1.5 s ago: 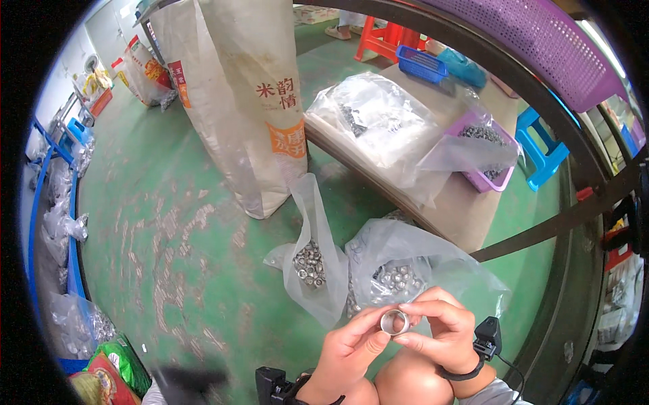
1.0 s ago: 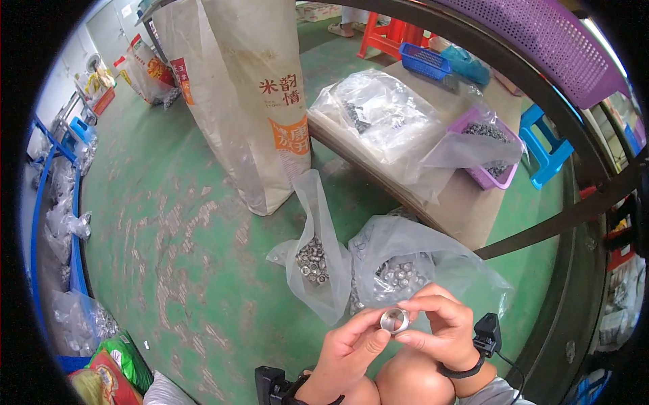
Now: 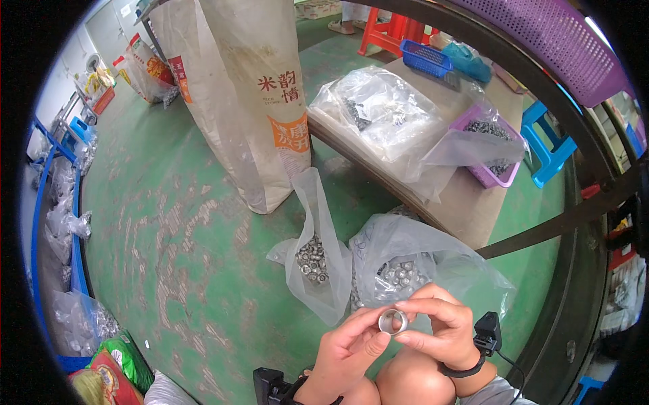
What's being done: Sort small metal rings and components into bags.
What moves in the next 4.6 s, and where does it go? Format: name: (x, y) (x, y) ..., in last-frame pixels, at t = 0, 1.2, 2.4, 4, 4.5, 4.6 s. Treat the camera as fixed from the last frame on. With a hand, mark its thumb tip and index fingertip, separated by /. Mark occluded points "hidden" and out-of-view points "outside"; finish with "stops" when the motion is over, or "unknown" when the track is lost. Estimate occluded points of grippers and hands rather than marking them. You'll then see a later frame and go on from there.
large shiny metal ring: (392, 322) (387, 320) (432, 298) hidden hidden hidden
left hand: (388, 336)/(394, 308) (390, 338)/(381, 306) (397, 338)/(393, 321) (432, 363)/(433, 345) (405, 340)/(399, 332) (408, 350)/(401, 345)
right hand: (395, 339)/(398, 305) (398, 333)/(394, 303) (426, 302)/(424, 295) (399, 287)/(405, 274) (398, 289)/(399, 272) (396, 302)/(397, 285)

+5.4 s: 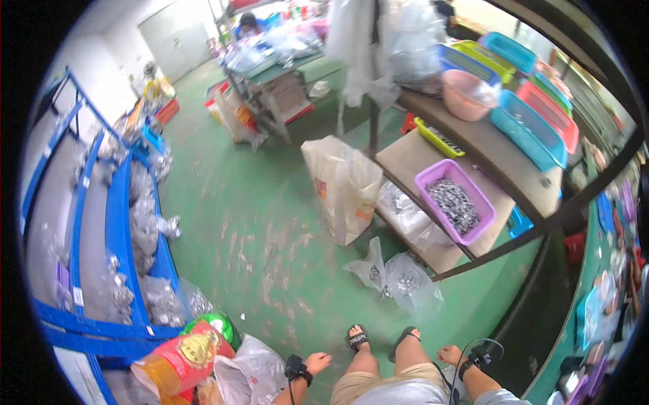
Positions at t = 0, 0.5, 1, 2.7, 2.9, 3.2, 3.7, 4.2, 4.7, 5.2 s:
left hand: (330, 358)/(329, 360) (305, 362)/(302, 365) (416, 312)/(409, 313) (608, 136)/(608, 141) (611, 133)/(613, 138) (591, 168)/(588, 174) (588, 171)/(583, 178) (581, 156)/(577, 163) (589, 179)/(588, 180) (583, 190)/(586, 184)
right hand: (438, 351)/(437, 354) (437, 356)/(436, 356) (464, 363)/(460, 364) (636, 210)/(633, 209) unknown

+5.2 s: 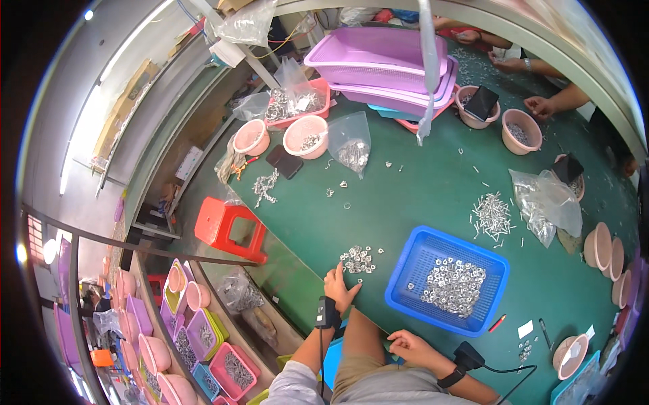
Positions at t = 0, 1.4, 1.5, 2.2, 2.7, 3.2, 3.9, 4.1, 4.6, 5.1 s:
handful of small metal rings: (357, 260) (371, 244) (362, 241) (333, 237) (332, 244) (344, 249) (337, 247) (340, 248) (336, 248) (334, 245)
left hand: (358, 285)/(340, 264) (332, 253)/(338, 252) (329, 242)/(340, 246) (342, 235)/(353, 237) (340, 236)/(345, 241) (353, 241)/(357, 247) (347, 238)/(350, 246) (351, 238)/(355, 246) (348, 238)/(346, 246) (344, 236)/(344, 243)
right hand: (392, 347)/(390, 339) (373, 241)/(375, 240) (363, 240)/(368, 239) (323, 254)/(326, 244) (371, 262)/(377, 255) (360, 248)/(363, 246) (361, 252)/(366, 252) (350, 249)/(356, 247) (364, 267)/(372, 259) (360, 255)/(371, 240)

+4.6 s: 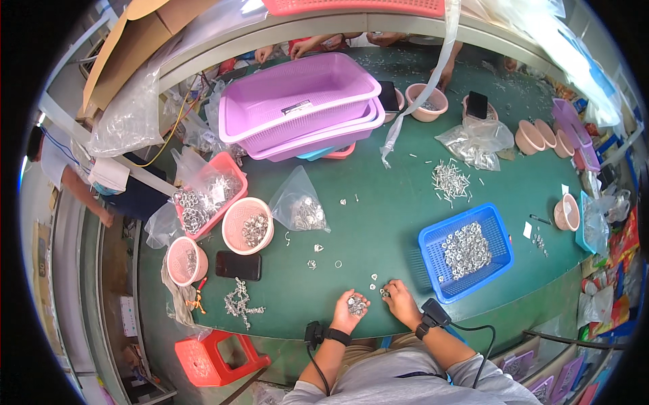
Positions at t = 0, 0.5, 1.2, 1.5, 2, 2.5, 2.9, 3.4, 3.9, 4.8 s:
handful of small metal rings: (356, 305) (353, 304) (304, 306) (287, 310) (266, 318) (284, 305) (282, 298) hidden hidden hidden
left hand: (352, 289)/(357, 296) (348, 290)/(353, 296) (294, 296)/(299, 298) (275, 302)/(281, 303) (253, 310)/(260, 312) (273, 295)/(274, 296) (281, 295)/(273, 289) (281, 293)/(274, 289) (281, 289)/(275, 281) (347, 292)/(341, 281)
right hand: (385, 299)/(387, 287) (374, 292)/(374, 275) (381, 301)/(377, 283) (351, 296)/(347, 286) (330, 296)/(327, 281) (298, 306)/(286, 296) (292, 301)/(286, 291) (428, 315)/(424, 315) (455, 280)/(452, 276) outside

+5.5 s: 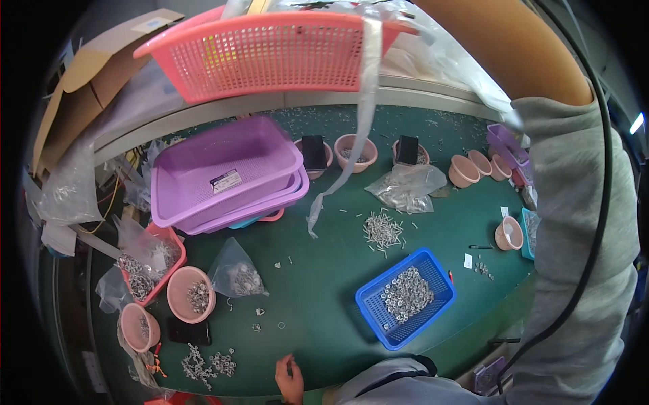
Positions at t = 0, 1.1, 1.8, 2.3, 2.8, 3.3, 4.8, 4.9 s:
small clear zip bag: hidden outside (542, 79) (382, 346) (382, 357) (388, 327) (346, 384) (346, 383)
left hand: (294, 366)/(290, 361) (293, 363)/(291, 357) (298, 359)/(285, 348) (377, 356)/(371, 351) (395, 376)/(387, 361) (358, 353)/(356, 341) (272, 352)/(271, 345) (254, 349)/(246, 343)
right hand: outside outside (565, 14)/(556, 18) (382, 342)/(376, 337) (373, 351)/(381, 351) (378, 368)/(388, 363) (349, 367)/(347, 365) (353, 365)/(351, 363)

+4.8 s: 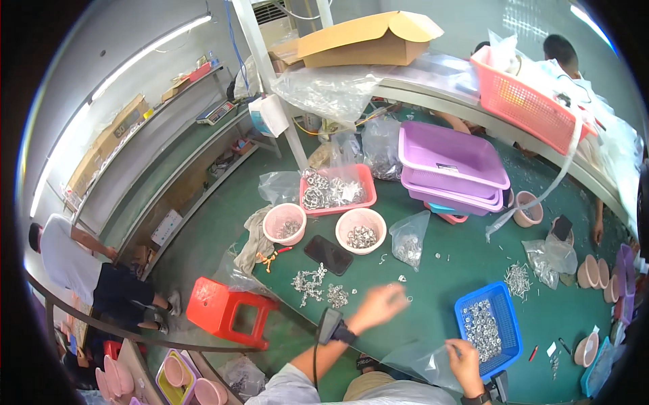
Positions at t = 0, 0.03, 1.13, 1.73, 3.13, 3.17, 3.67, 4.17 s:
blue plastic basket of metal rings: (488, 329) (488, 329) (475, 330) (484, 335) (463, 340) (466, 341) (486, 385) (482, 398)
small clear zip bag: (426, 362) (427, 362) (407, 347) (478, 308) (496, 275) (498, 274) (489, 325) (482, 340)
left hand: (402, 299)/(403, 294) (384, 291)/(381, 284) (397, 326)/(387, 333) (460, 305)/(459, 302) (469, 291)/(459, 296) (472, 289)/(462, 294) (474, 340)/(464, 349) (468, 358)/(457, 367)
right hand: (442, 349)/(442, 346) (445, 349)/(445, 347) (500, 340)/(511, 328) (506, 330)/(515, 317) (498, 301)/(495, 313) (499, 298)/(496, 311) (499, 335)/(503, 343) (492, 356)/(495, 361)

